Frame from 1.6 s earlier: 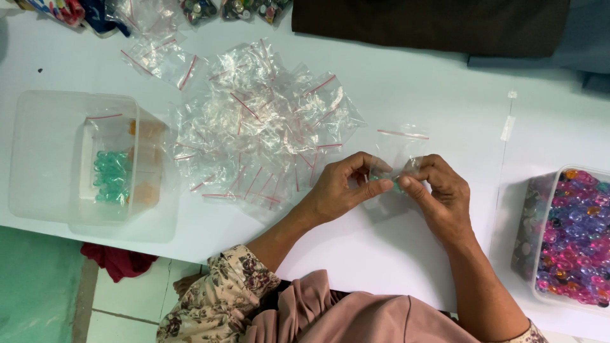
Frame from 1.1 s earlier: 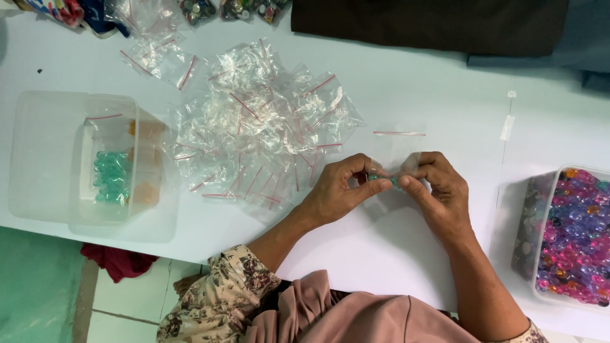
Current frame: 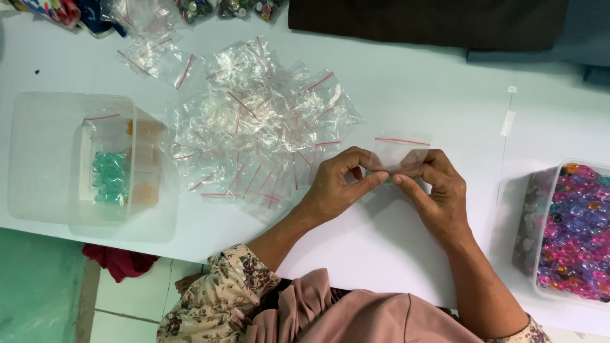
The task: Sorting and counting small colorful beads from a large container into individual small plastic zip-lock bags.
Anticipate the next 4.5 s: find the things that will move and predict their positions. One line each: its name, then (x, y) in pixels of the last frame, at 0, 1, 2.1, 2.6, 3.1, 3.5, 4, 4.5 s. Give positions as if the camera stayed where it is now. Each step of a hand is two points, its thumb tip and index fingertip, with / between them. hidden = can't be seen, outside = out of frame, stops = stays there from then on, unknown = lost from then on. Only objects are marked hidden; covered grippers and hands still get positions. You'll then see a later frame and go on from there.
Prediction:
zip bag of teal beads: (398, 160) (394, 164) (401, 181) (407, 178) (400, 169) stops
left hand: (385, 177)/(381, 169) (389, 184)/(386, 178) (393, 197)/(381, 193) (391, 185)/(391, 173) (385, 176)/(382, 166) (385, 180)/(381, 175) (387, 187)/(385, 179) (388, 191)/(385, 182)
right hand: (395, 176)/(398, 183) (400, 179)/(398, 174) (390, 187)/(392, 183) (390, 186)/(394, 184) (402, 181)/(404, 178) (406, 185)/(405, 182) (397, 190)/(399, 179) (398, 190)/(398, 182)

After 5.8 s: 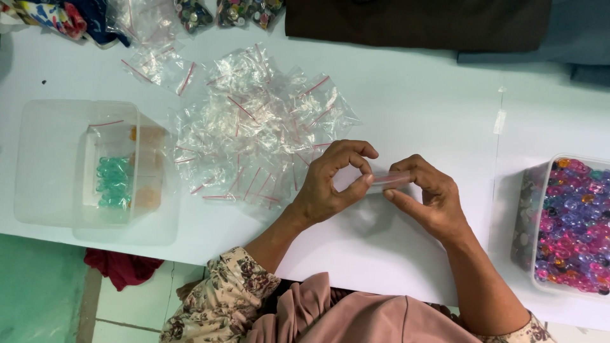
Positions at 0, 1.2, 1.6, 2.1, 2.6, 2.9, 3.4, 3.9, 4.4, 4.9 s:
zip bag of teal beads: (389, 181) (326, 232) (163, 223) (62, 150) (109, 145) (117, 138) (95, 144) stops
left hand: (370, 178)/(369, 176) (305, 240)/(303, 238) (101, 242)/(103, 231) (59, 154)/(52, 146) (83, 167)/(109, 158) (78, 164)/(103, 146) (190, 178)/(211, 157) (482, 252)/(503, 257) (532, 248)/(533, 235) (477, 212)/(481, 201)
right hand: (387, 193)/(387, 187) (352, 216)/(351, 214) (179, 199)/(183, 198) (29, 143)/(34, 146) (122, 170)/(115, 170) (108, 161)/(98, 165) (299, 228)/(284, 217) (517, 310)/(509, 286) (560, 254)/(564, 243) (508, 223)/(517, 210)

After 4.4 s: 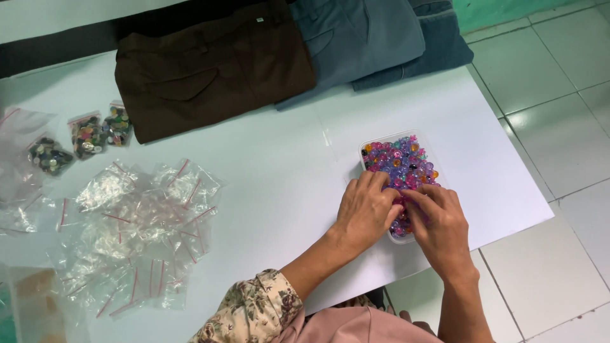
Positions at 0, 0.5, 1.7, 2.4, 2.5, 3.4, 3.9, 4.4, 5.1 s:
pink bead: hidden (341, 195) (269, 209) stops
pink bead: hidden (358, 196) (275, 203) stops
pink bead: hidden hidden hidden (310, 217) (287, 224) (272, 226) stops
pink bead: hidden hidden hidden (330, 214) (303, 221) (280, 220) stops
left hand: (397, 207)/(393, 198) (341, 201)/(338, 192) (394, 187)/(393, 177) (316, 219)/(307, 214) (293, 225)/(284, 221) (362, 212)/(361, 207) (368, 202)/(366, 198) (372, 199)/(374, 195) (288, 250)/(283, 246)
right hand: (409, 202)/(408, 193) (361, 199)/(359, 187) (407, 183)/(407, 175) (331, 217)/(329, 206) (305, 222)/(303, 214) (384, 207)/(381, 199) (386, 205)/(388, 199) (393, 206)/(391, 196) (296, 248)/(290, 240)

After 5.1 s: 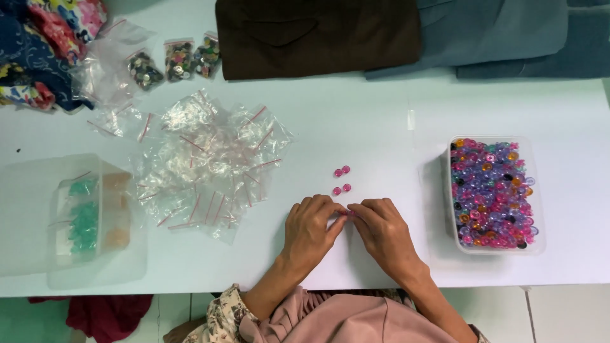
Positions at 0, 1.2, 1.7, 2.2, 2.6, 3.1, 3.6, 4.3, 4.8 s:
pink bead: hidden hidden (469, 194) (352, 231) stops
pink bead: hidden hidden hidden hidden hidden hidden hidden (372, 161) (342, 156)
left hand: (344, 216)/(341, 211) (442, 176)/(446, 179) (435, 190)/(434, 186) (336, 233)/(333, 229) (348, 229)/(346, 220) (460, 209)/(459, 206) (462, 210)/(458, 205) (339, 163)/(338, 153) (334, 160)/(331, 152)
right hand: (354, 216)/(351, 206) (464, 193)/(469, 187) (466, 196)/(473, 187) (355, 234)/(352, 225) (364, 239)/(360, 225) (484, 195)/(486, 190) (479, 196)/(482, 188) (374, 162)/(376, 155) (347, 155)/(347, 150)

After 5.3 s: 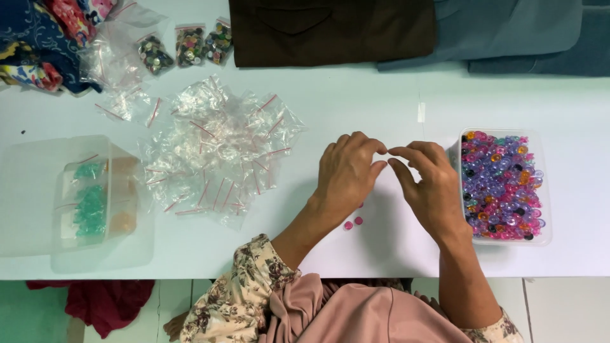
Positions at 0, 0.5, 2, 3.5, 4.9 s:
pink bead: hidden hidden (373, 238) (332, 253) hidden
pink bead: hidden hidden (400, 235) (343, 247) hidden
left hand: (379, 163)/(379, 152) (457, 204)/(464, 213) (370, 240)/(366, 234) (204, 238)/(229, 244) (324, 268)/(317, 209)
right hand: (394, 158)/(393, 150) (524, 217)/(529, 205) (399, 240)/(403, 229) (238, 229)/(239, 232) (317, 255)/(314, 251)

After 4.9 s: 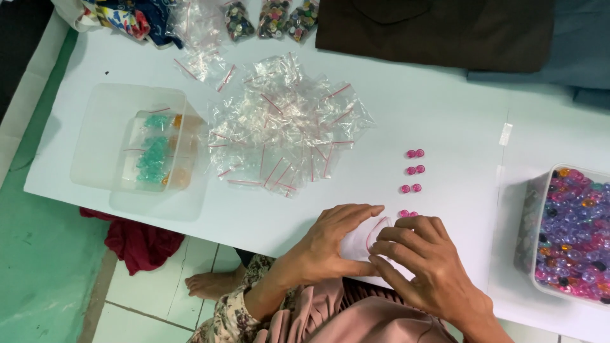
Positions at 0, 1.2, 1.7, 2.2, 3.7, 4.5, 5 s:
left hand: (377, 271)/(382, 209) (376, 265)/(381, 224) (374, 269)/(380, 225) (381, 273)/(385, 228) (379, 268)/(384, 226) (373, 261)/(377, 219) (378, 263)/(383, 218)
right hand: (375, 257)/(373, 252) (397, 263)/(402, 241) (390, 257)/(393, 248) (406, 249)/(409, 235) (404, 245)/(407, 226) (386, 227)/(382, 212) (389, 242)/(390, 222)

